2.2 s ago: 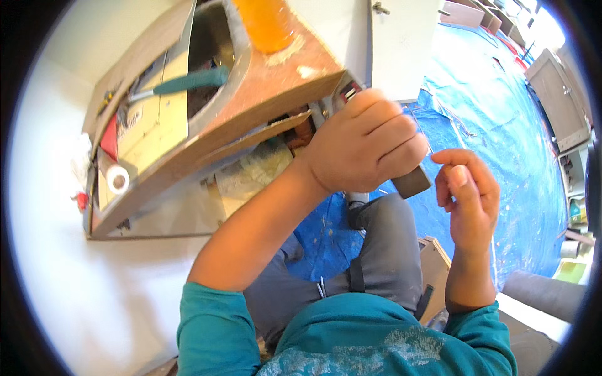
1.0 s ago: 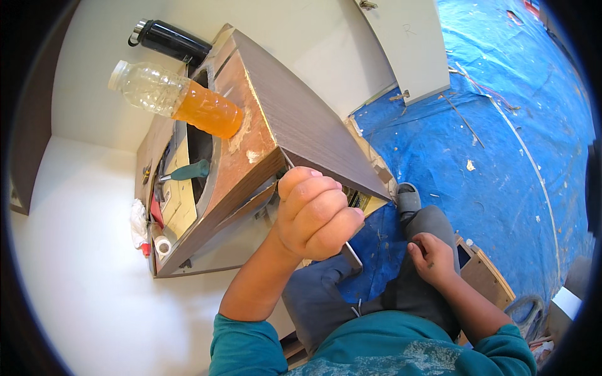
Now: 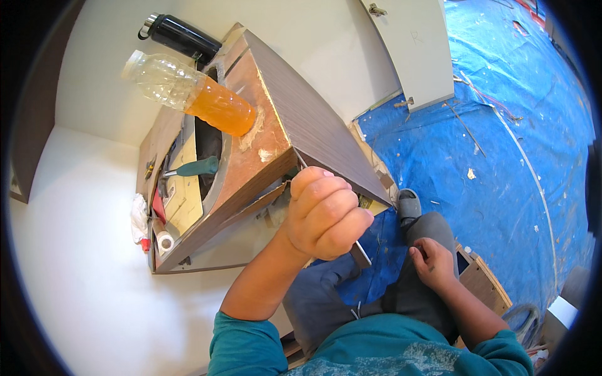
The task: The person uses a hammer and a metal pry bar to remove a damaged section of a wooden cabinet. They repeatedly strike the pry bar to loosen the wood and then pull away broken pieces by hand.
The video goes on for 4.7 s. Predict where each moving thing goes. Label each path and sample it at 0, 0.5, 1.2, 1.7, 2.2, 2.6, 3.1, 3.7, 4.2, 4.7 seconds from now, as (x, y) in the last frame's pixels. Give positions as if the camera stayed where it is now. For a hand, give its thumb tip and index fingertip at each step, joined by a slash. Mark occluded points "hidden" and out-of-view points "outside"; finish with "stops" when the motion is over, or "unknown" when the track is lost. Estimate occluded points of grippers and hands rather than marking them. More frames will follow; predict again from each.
flat metal MaxSell blade: (357, 252) (347, 253) (354, 255) (382, 231) (394, 222) (402, 218) (388, 215) (368, 220) (354, 227) (350, 233)
claw hammer with teal handle: (182, 170) (182, 170) (182, 170) (182, 170) (183, 167) (172, 174) outside (439, 324) (423, 301) (421, 281)
left hand: (356, 204)/(363, 218) (350, 203)/(354, 221) (364, 212)/(361, 222) (376, 215)/(377, 203) (389, 199)/(389, 192) (394, 198)/(399, 187) (388, 198)/(392, 188) (371, 199)/(372, 197) (364, 201)/(362, 200) (366, 207)/(360, 200)
right hand: (414, 251)/(418, 246) (414, 250)/(417, 246) (422, 246)/(423, 245) (171, 226)/(172, 194) (203, 161)/(202, 152) (185, 179)/(196, 160) (419, 356)/(440, 318) (415, 316)/(415, 305) (397, 319)/(392, 305) (400, 302)/(392, 282)

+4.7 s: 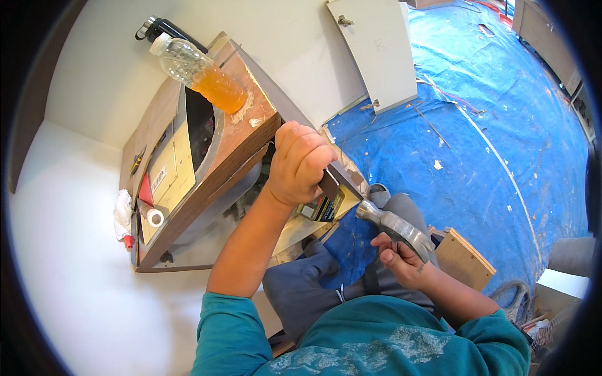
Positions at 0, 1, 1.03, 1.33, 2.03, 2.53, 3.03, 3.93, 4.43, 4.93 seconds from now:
flat metal MaxSell blade: (326, 182) (339, 182) (340, 180) (346, 179) (356, 175) (331, 185) (305, 192) (305, 189) (304, 195) (310, 194)
claw hammer with teal handle: (397, 235) (393, 231) (397, 230) (394, 230) (398, 266) (394, 251) (386, 232) (395, 223) stops
left hand: (337, 161)/(331, 151) (337, 164)/(337, 154) (338, 164)/(338, 153) (343, 164)/(342, 151) (350, 160)/(349, 148) (333, 161)/(333, 154) (296, 156)/(311, 166) (290, 155)/(302, 173) (288, 160)/(303, 174) (295, 159)/(310, 174)
right hand: (381, 258)/(371, 244) (364, 252)/(371, 243) (367, 252)/(373, 242) (375, 248)/(377, 244) (376, 262)/(386, 254) (370, 257)/(379, 255) (372, 241)/(372, 244) (379, 230)/(385, 240) stops

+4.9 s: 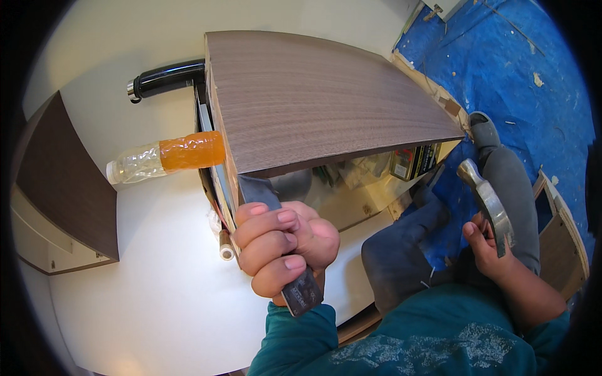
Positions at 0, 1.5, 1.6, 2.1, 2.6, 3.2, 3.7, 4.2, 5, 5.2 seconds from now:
flat metal MaxSell blade: (297, 287) (297, 278) (300, 285) (295, 286) (296, 286) (330, 266) (364, 251) (438, 277) (462, 256) (452, 241)
claw hammer with teal handle: (489, 211) (393, 323) (401, 332) (395, 321) (398, 330) (465, 261) (521, 297) (500, 287) (495, 242) (504, 256)
left hand: (288, 221)/(292, 263) (299, 208)/(302, 248) (299, 209)/(300, 252) (288, 219)/(294, 260) (289, 219)/(293, 261) (331, 219)/(324, 232) (360, 233)/(339, 231) (437, 272)/(439, 269) (451, 262)/(452, 234) (421, 260)/(406, 231)
right hand: (465, 225)/(470, 237) (396, 326)/(417, 300) (396, 332)/(417, 306) (395, 328)/(417, 303) (395, 332)/(415, 304) (391, 295)/(413, 274) (491, 293)/(497, 289) (466, 294)/(468, 288) (468, 259)/(472, 263) (470, 264)/(474, 269)

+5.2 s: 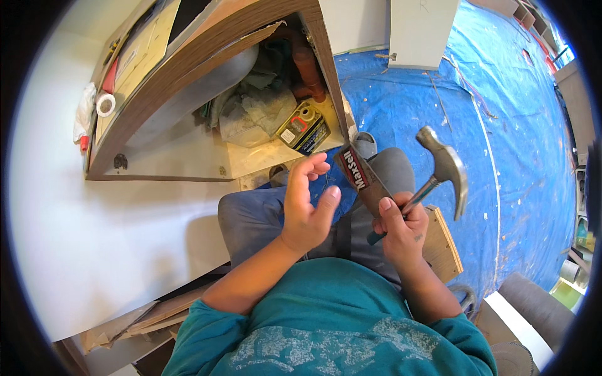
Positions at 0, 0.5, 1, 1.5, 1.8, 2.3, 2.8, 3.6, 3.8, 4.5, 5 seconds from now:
flat metal MaxSell blade: (364, 182) (374, 134) (353, 79) (343, 59) (348, 66) (100, 62) (129, 58) stops
claw hammer with teal handle: (420, 196) (453, 187) (428, 173) (420, 170) (418, 171) (415, 173) (415, 170) (412, 169) (413, 171) (412, 171) (395, 216)
wooden-handled chisel with white end: (103, 102) (103, 102) (103, 102) (103, 102) (103, 102) (103, 102) (103, 102) (100, 107) (89, 115) (247, 171) (392, 137)
left hand: (334, 189)/(327, 155) (344, 119)/(359, 122) (336, 62)/(342, 66) (315, 49)/(336, 42) (325, 57)/(342, 51) (116, 35)/(122, 41) (147, 37)/(137, 49) (108, 107)/(112, 89) (105, 110)/(104, 90) (272, 188)/(276, 185) (401, 156)/(408, 145)
right hand: (385, 200)/(385, 209) (395, 185)/(397, 189) (409, 175)/(409, 187) (410, 168)/(405, 180) (409, 169)/(405, 180) (408, 164)/(405, 176) (407, 163)/(406, 174) (405, 162)/(404, 173) (405, 163)/(405, 173) (403, 166)/(403, 176) (407, 170)/(399, 170)

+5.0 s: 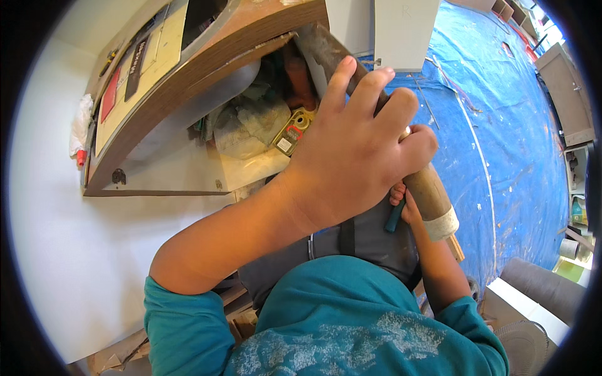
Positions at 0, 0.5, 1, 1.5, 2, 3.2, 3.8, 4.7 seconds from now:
claw hammer with teal handle: (397, 211) (396, 213) (397, 213) (447, 163) (486, 189) (487, 184) (486, 188) (498, 184)
wooden-handled chisel with white end: (397, 133) (407, 123) (408, 119) (406, 120) (414, 120) (406, 110) (405, 111) (413, 101)
left hand: (408, 148)/(413, 138) (407, 132)/(425, 125) (407, 129)/(427, 121) (412, 128)/(414, 121) (419, 129)/(419, 121) (372, 98)/(360, 51) (386, 70)/(373, 57) (393, 56)/(388, 51)
right hand: (404, 167)/(396, 168) (405, 167)/(398, 172) (407, 172)/(394, 168) (441, 179)/(414, 168) (483, 207)/(447, 159) (483, 191)/(448, 151) (482, 196)/(448, 156) (494, 190)/(456, 149)

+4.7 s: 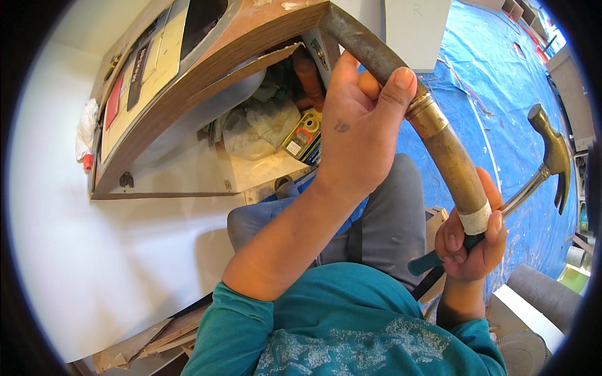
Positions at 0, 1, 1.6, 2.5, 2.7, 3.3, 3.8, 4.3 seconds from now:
claw hammer with teal handle: (509, 207) (515, 208) (507, 214) (491, 224) (494, 222) (501, 218) (506, 248) (442, 306)
wooden-handled chisel with white end: (425, 113) (429, 111) (419, 117) (401, 133) (401, 131) (414, 138) (412, 135) (413, 149)
left hand: (405, 68)/(400, 61) (406, 65)/(396, 60) (398, 67)/(390, 56) (381, 116)/(417, 86) (382, 115)/(415, 85) (436, 150)/(449, 140) (427, 154)/(436, 146) (426, 141)/(435, 139)
right hand: (504, 214)/(469, 166) (512, 212)/(474, 163) (493, 221)/(460, 173) (462, 243)/(439, 186) (463, 240)/(440, 184) (474, 237)/(447, 179) (481, 259)/(460, 220) (403, 282)/(414, 280)

